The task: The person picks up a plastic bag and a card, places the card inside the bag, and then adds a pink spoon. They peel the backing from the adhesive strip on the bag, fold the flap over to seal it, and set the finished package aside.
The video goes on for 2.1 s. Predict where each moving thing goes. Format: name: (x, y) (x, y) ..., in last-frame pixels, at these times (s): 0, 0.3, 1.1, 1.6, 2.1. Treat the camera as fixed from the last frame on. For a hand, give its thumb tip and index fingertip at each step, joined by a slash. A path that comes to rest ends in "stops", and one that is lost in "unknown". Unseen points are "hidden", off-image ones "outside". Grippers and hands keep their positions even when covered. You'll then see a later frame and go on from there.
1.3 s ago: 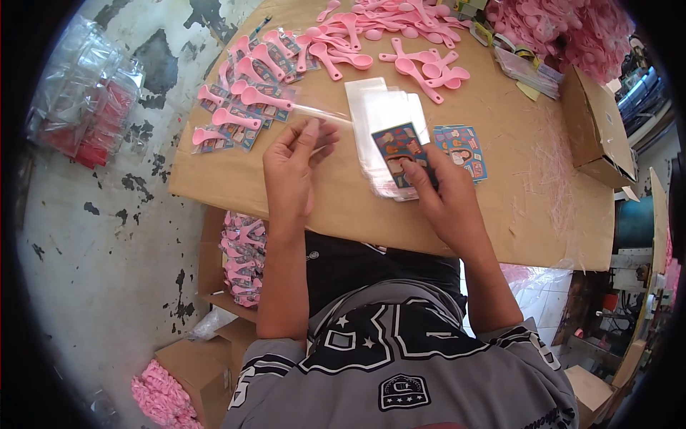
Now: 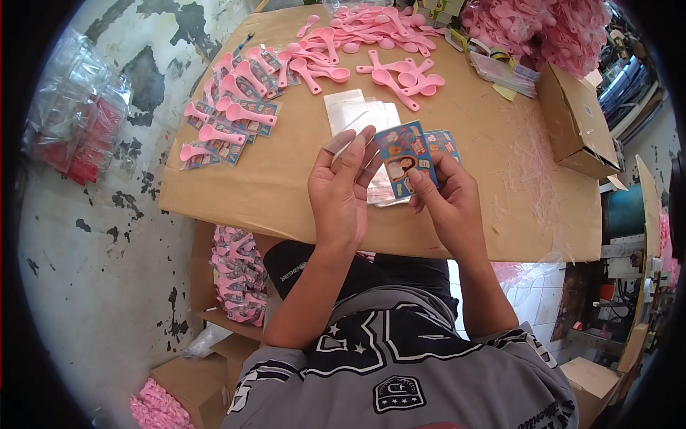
blue illustrated card: (406, 159) (389, 165) (376, 176) (356, 173) (328, 175)
clear plastic bag: (352, 145) (356, 158) (378, 179) (350, 177) (321, 171)
left hand: (354, 142)/(352, 134) (362, 152)/(358, 140) (349, 150)/(338, 107) (345, 145)/(355, 117) (320, 154)/(340, 132)
right hand: (410, 174)/(407, 166) (411, 179)/(409, 167) (394, 183)/(399, 185) (376, 182)/(394, 188) (348, 186)/(372, 170)

